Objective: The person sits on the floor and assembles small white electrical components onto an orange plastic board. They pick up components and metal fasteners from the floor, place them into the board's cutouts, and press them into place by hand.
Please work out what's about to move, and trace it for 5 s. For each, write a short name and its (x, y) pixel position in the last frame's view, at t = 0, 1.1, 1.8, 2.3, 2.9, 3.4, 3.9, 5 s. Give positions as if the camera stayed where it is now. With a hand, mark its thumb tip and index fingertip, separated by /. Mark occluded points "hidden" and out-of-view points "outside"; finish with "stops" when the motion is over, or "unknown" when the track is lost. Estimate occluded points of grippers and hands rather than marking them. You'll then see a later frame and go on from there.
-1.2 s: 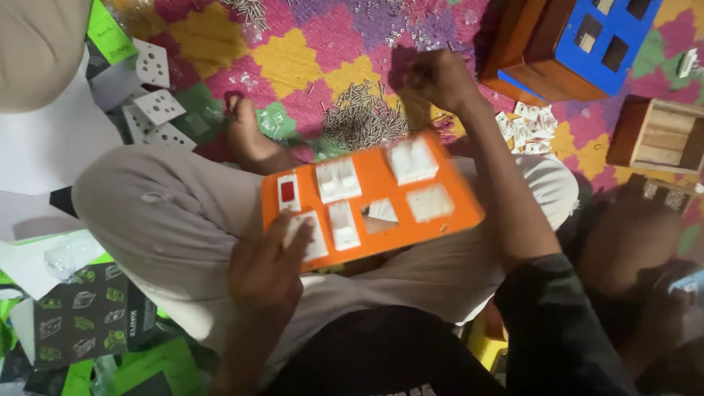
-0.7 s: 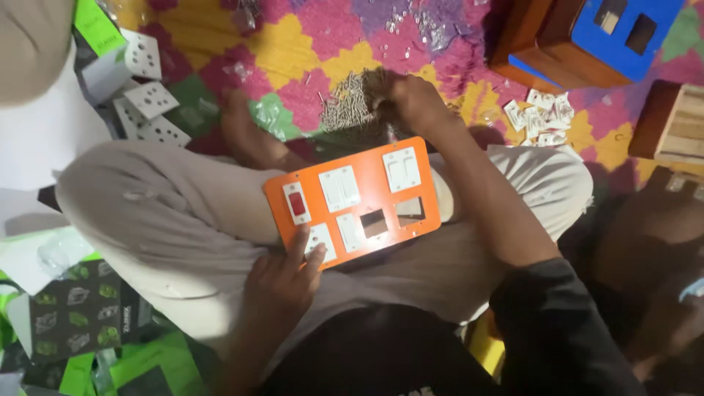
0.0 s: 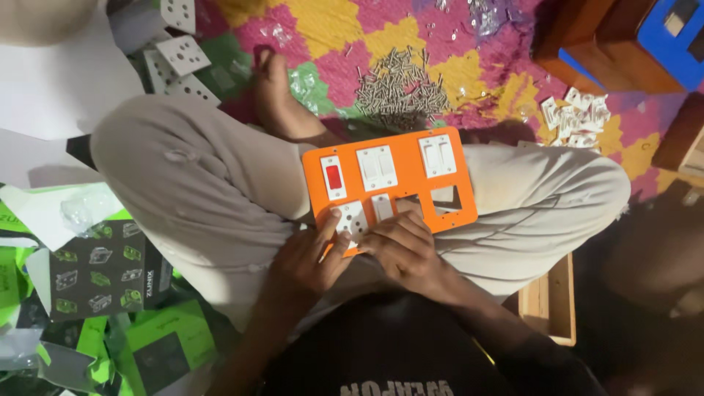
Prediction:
orange plastic switchboard panel with white switches: (389, 187) (389, 190) (431, 209) (414, 209) (383, 254) (375, 193) (427, 161) (420, 167)
left hand: (347, 255)/(341, 236) (337, 243)/(336, 231) (383, 270)/(363, 262) (341, 268)/(336, 243) (322, 215)/(329, 220) (316, 209)/(319, 202) (402, 220)/(389, 196) (388, 218)/(374, 202)
right hand: (365, 243)/(362, 236) (364, 254)/(361, 241) (383, 266)/(372, 250) (368, 281)/(328, 271) outside outside (417, 208)/(412, 196) (425, 203)/(422, 200)

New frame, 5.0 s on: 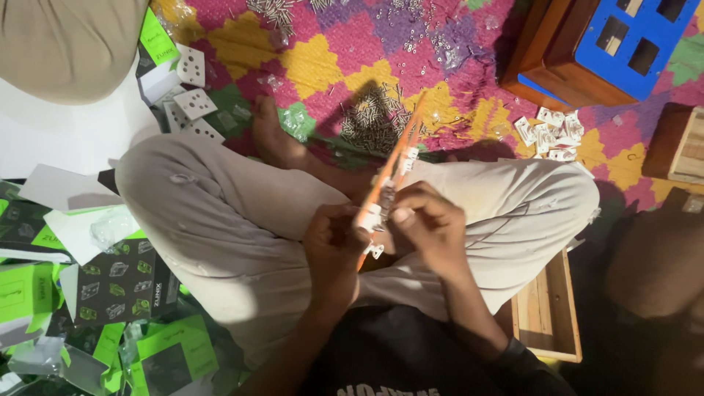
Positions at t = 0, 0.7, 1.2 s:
orange plastic switchboard panel with white switches: (391, 181) (333, 170) (338, 171)
left hand: (365, 228)/(354, 216) (317, 220)/(306, 198) (331, 220)/(318, 196)
right hand: (396, 212)/(394, 210) (398, 50)/(396, 58) (418, 53)/(415, 50)

